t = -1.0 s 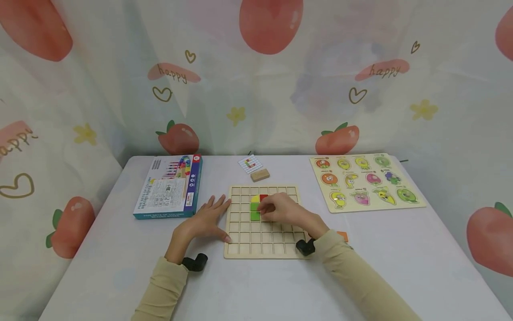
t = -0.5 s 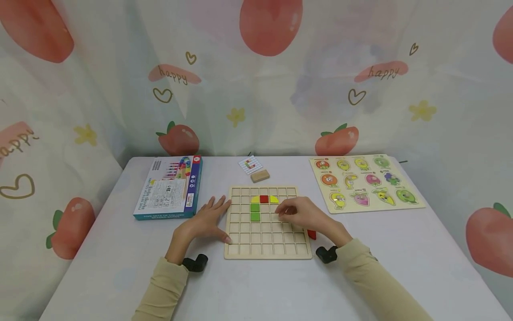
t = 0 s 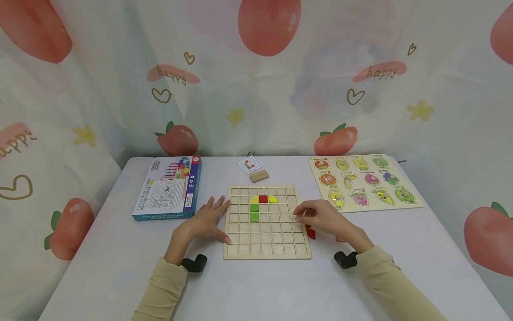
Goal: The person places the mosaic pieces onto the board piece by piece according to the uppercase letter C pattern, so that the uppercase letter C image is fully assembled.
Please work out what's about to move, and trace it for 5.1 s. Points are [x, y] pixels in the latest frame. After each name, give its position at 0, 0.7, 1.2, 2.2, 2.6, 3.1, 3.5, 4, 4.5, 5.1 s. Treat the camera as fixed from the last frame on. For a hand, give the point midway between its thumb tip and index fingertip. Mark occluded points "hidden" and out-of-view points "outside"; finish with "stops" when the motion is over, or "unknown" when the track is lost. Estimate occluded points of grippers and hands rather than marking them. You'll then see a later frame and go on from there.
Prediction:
red quarter-circle mosaic piece: hidden [308, 223] [308, 222] [294, 217] [285, 219] [271, 220] [263, 222] [256, 225] stops
right hand: [305, 217] [318, 220] [315, 222] [302, 218] [292, 218] [278, 219] [270, 220] [264, 223] stops

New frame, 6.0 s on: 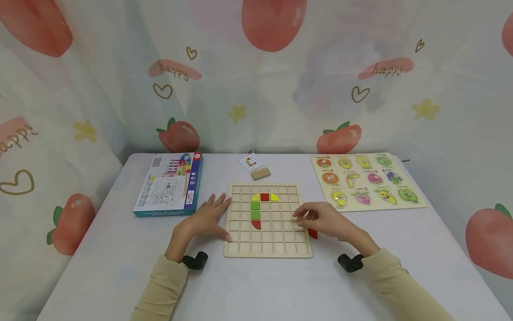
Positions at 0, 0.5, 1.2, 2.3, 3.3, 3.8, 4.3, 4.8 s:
orange square mosaic piece: hidden hidden [343, 237] [311, 222] [281, 220] [271, 223] [266, 224] [266, 225]
right hand: [306, 221] [329, 227] [347, 234] [317, 217] [291, 219] [280, 223] [276, 224] [280, 222]

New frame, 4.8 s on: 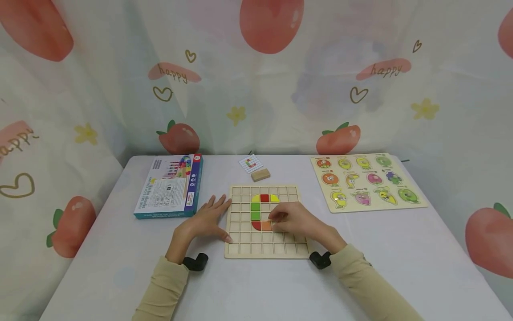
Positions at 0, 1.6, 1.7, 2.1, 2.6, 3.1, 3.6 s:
red quarter-circle mosaic piece: hidden [312, 233] [312, 232] [313, 230] [307, 222] [292, 223] [278, 226]
right hand: [280, 223] [321, 233] [322, 233] [321, 232] [316, 225] [300, 222] [286, 223]

